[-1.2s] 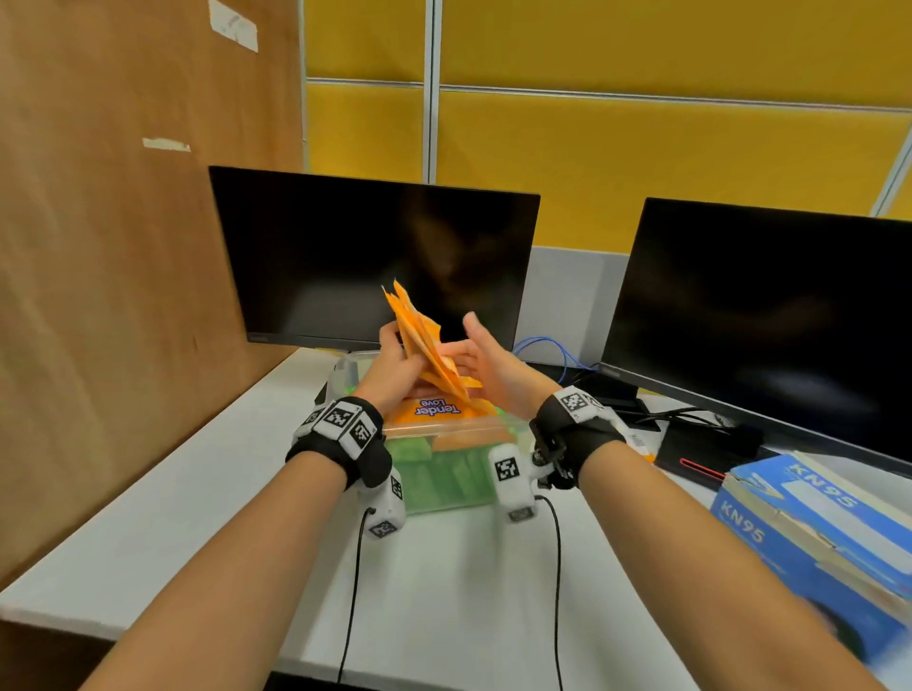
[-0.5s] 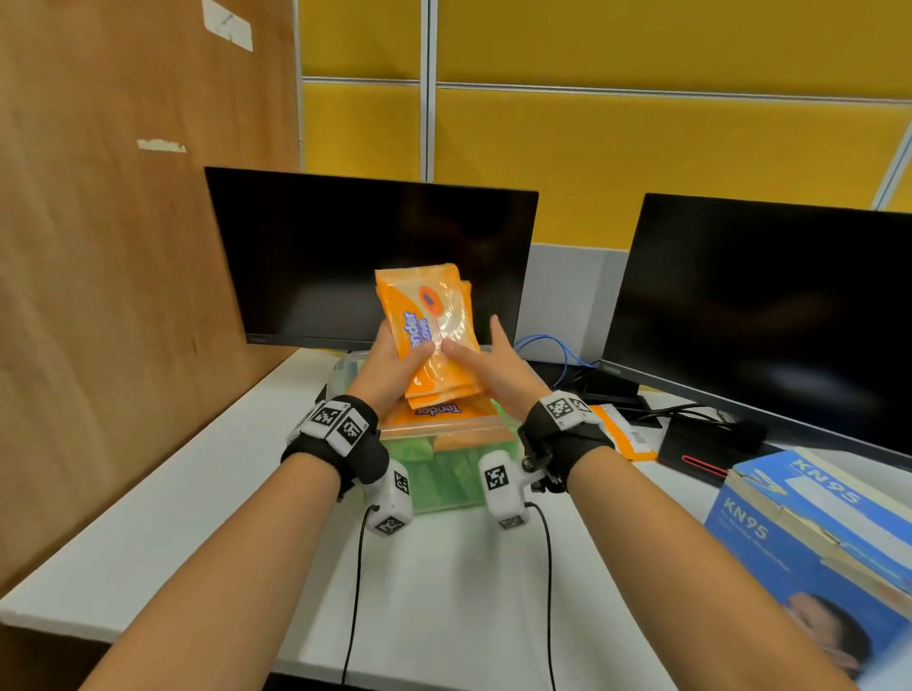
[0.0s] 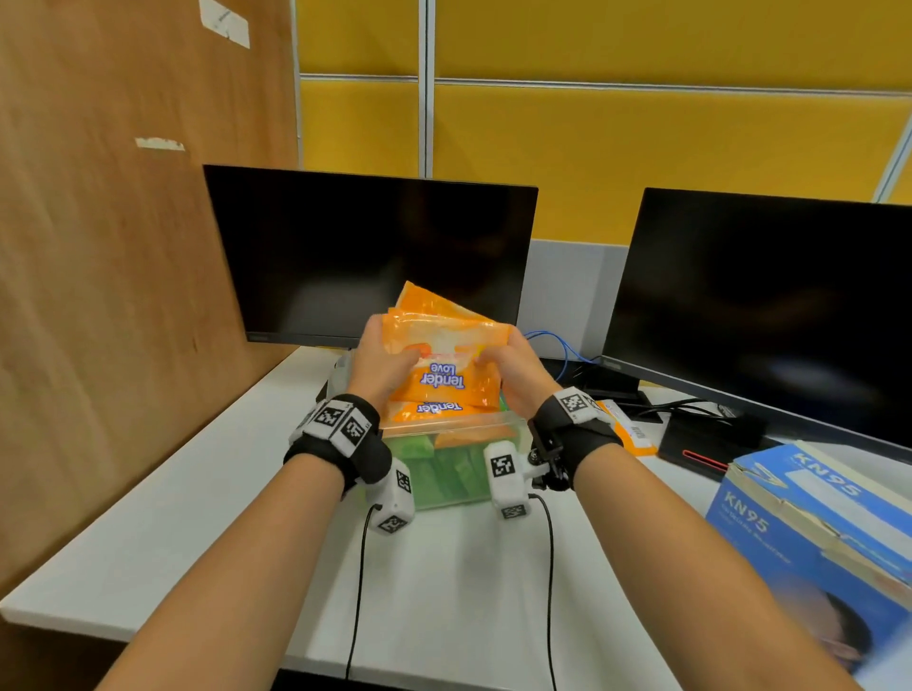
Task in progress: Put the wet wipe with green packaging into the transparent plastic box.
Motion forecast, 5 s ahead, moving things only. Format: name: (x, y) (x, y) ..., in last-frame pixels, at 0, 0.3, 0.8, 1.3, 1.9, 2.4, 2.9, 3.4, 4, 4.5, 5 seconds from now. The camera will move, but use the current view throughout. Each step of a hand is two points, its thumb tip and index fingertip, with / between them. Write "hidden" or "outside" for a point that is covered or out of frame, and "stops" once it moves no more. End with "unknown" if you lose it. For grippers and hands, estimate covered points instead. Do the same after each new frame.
stack of orange wet wipe packs: (443, 349) (440, 328) (426, 356) (431, 370) (435, 375) (435, 375) hidden hidden hidden hidden hidden
single orange wet wipe pack: (628, 429) (628, 429) (628, 429) (628, 429) (597, 417) (586, 430) (575, 287) (442, 385) (445, 396) (583, 480) (583, 480)
transparent plastic box of wipes: (436, 440) (436, 440) (436, 440) (436, 440) (436, 440) (436, 440) (436, 440) (436, 440) (436, 440) (461, 444) (523, 508)
blue KN95 mask box: (818, 550) (818, 550) (818, 550) (818, 550) (818, 550) (818, 550) (818, 550) (818, 550) (818, 550) outside outside
left hand: (421, 347)/(401, 321) (404, 330)/(399, 317) (380, 368)/(409, 343) (409, 370)/(410, 364) (417, 374)/(416, 385) (431, 374)/(420, 381) (428, 372)/(433, 388) (399, 353)/(412, 341) (415, 376)/(416, 377) (360, 390)/(343, 389) (415, 415)/(366, 430)
right hand: (469, 366)/(472, 335) (480, 333)/(473, 323) (461, 363)/(446, 339) (475, 340)/(453, 318) (594, 452)/(607, 432) (584, 441)/(587, 433) (614, 288)/(604, 292) (456, 353)/(479, 332) (439, 369)/(431, 374) (792, 442)/(807, 452) (862, 522)/(874, 529)

